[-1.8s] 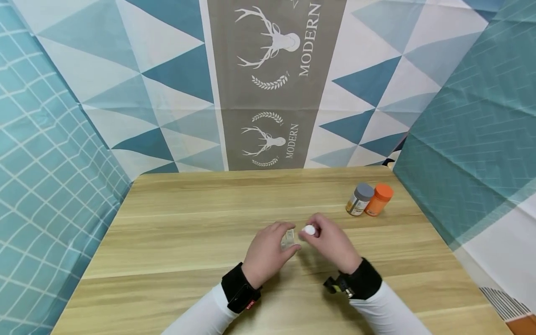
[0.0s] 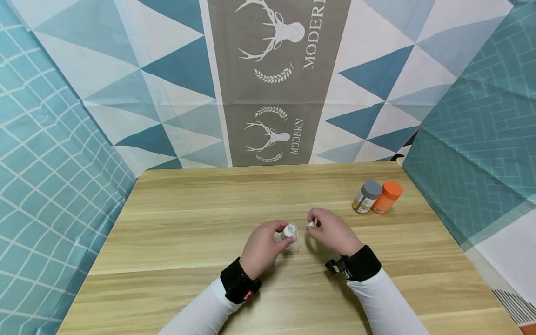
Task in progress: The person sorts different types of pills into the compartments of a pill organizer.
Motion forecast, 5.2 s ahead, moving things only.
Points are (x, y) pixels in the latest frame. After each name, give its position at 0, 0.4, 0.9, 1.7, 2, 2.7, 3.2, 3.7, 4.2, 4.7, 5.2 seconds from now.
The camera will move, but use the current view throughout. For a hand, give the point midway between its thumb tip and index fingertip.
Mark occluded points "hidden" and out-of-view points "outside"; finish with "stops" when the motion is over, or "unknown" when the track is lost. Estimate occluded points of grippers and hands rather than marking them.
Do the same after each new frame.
small white pill bottle: (289, 232) (289, 232) (288, 231) (287, 227) (300, 223) (302, 240) (300, 240) (298, 240) (296, 241) (294, 241) (299, 240)
small white bottle cap: (312, 224) (305, 234) (306, 236) hidden hidden hidden hidden hidden hidden hidden hidden
left hand: (287, 236) (287, 234) (287, 234) (284, 231) (281, 242) (278, 249) stops
right hand: (304, 229) (304, 239) (302, 231) (281, 227) (292, 224) (295, 244) stops

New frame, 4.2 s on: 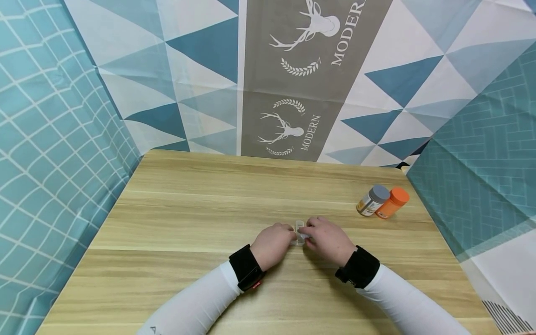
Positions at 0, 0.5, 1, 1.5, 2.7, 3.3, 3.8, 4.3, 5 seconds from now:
left hand: (287, 243) (288, 244) (290, 244) (301, 238) (299, 236) (298, 235) (298, 235) (300, 237) (301, 240)
right hand: (297, 239) (297, 239) (300, 238) (304, 230) (309, 233) (309, 226) (302, 231) stops

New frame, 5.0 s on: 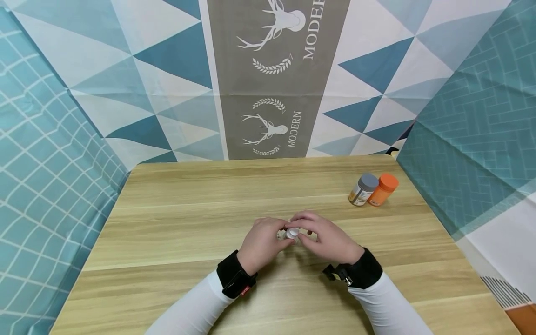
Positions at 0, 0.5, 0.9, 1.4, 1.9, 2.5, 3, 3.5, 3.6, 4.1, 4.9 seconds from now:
small white pill bottle: (291, 234) (292, 234) (292, 235) (292, 235) (336, 232) (397, 205) (393, 199) stops
small white bottle cap: (293, 232) (295, 231) (294, 232) (294, 232) (339, 229) (400, 201) (395, 194) stops
left hand: (290, 238) (291, 239) (292, 237) (291, 239) (274, 241) (263, 243) (260, 242) (264, 241) (268, 241) (280, 240) (282, 244)
right hand: (287, 232) (289, 237) (288, 234) (289, 235) (334, 233) (396, 203) (394, 195) (382, 217) (363, 222) (299, 224) (290, 237)

